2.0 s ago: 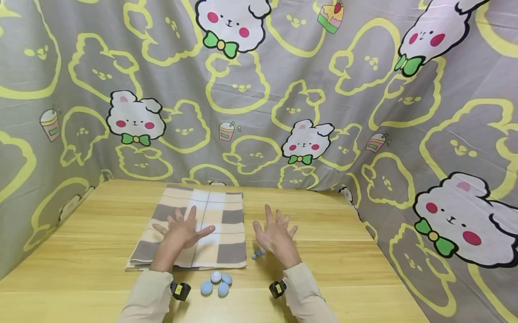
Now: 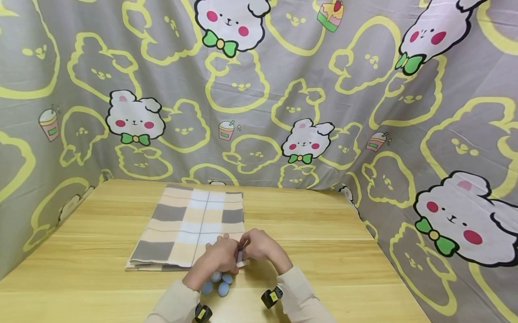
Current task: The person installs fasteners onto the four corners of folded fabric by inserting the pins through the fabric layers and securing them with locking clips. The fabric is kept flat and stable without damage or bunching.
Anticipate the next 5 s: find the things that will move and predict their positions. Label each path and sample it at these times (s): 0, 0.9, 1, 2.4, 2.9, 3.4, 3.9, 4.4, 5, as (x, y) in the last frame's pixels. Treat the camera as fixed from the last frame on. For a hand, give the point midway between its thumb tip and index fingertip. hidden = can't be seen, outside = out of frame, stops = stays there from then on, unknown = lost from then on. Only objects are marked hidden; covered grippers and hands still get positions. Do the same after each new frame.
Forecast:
left hand: (235, 269) (236, 268) (237, 269) (233, 246) (231, 246) (230, 244) stops
right hand: (243, 256) (244, 256) (245, 257) (238, 241) (239, 240) (258, 231) (266, 245) (266, 248) (265, 243)

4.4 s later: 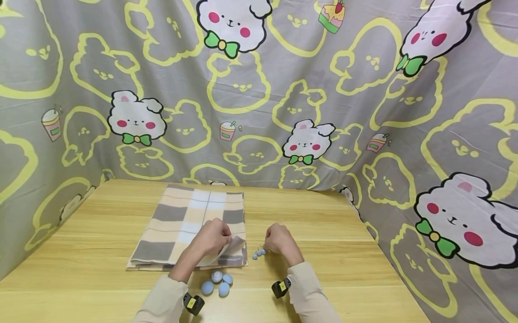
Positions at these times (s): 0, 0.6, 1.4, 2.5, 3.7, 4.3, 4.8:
small blue-headed pin: (265, 248) (261, 242) (245, 242) (238, 243) stops
right hand: (267, 249) (266, 243) (243, 246) (235, 246) stops

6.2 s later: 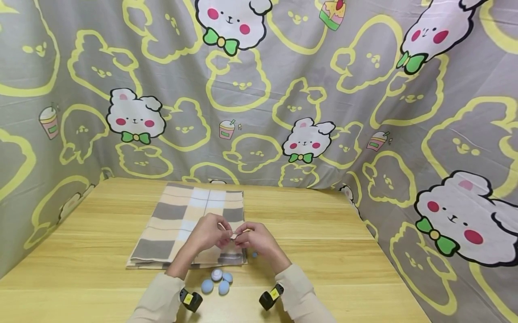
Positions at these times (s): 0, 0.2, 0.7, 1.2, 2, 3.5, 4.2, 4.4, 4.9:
round blue locking clip: (216, 274) (216, 274) (216, 274) (216, 274) (216, 274) (216, 274) (216, 276) (216, 276) (219, 249)
left hand: (230, 236) (230, 236) (229, 237) (229, 237) (230, 238) (218, 255) (213, 273) (213, 275) (217, 261)

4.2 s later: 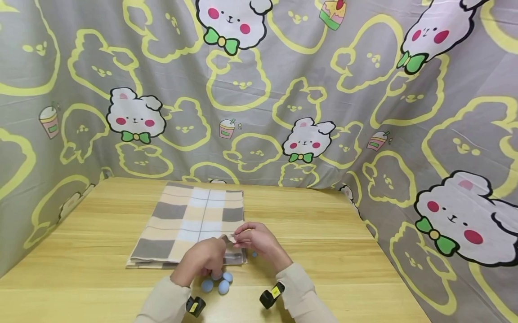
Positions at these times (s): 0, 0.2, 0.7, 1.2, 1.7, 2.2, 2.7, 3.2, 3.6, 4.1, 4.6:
round blue locking clip: (216, 275) (216, 275) (219, 249) (222, 224) (223, 223) (225, 224) (226, 225) (228, 227) (228, 227) (231, 229) (234, 231)
left hand: (213, 272) (213, 274) (217, 261) (224, 228) (223, 225) (228, 222) (228, 225) (228, 227) (229, 228) stops

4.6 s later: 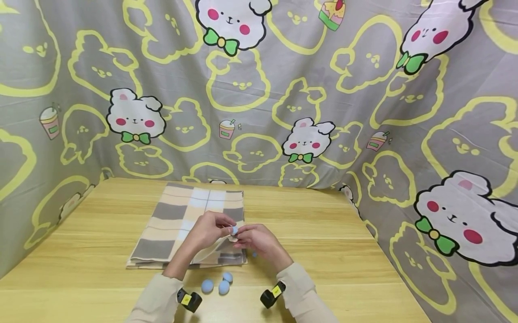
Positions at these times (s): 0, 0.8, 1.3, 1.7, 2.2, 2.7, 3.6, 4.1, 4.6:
round blue locking clip: (234, 231) (234, 233) (235, 234) (235, 236) (235, 233) (237, 230) (235, 232) (230, 225) (199, 201)
left hand: (233, 229) (231, 230) (232, 231) (232, 234) (232, 239) (232, 243) (229, 239) (226, 233) (196, 208)
right hand: (234, 237) (232, 230) (236, 231) (239, 233) (235, 231) (236, 229) (236, 232) (240, 228) (243, 226)

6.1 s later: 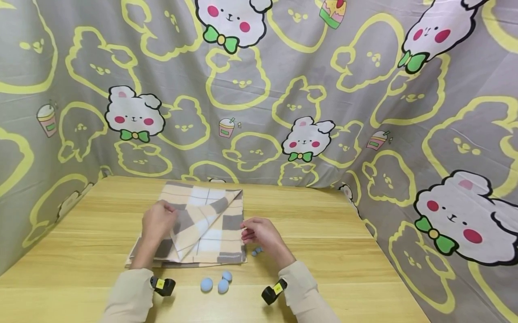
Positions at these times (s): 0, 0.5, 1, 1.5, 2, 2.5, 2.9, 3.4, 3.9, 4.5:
left hand: (172, 214) (213, 228) (232, 260) (228, 262) (225, 244) (228, 241) (227, 239) stops
right hand: (241, 227) (239, 230) (239, 231) (239, 230) (234, 239) (235, 238) (245, 236) (262, 245) (266, 250) (262, 241)

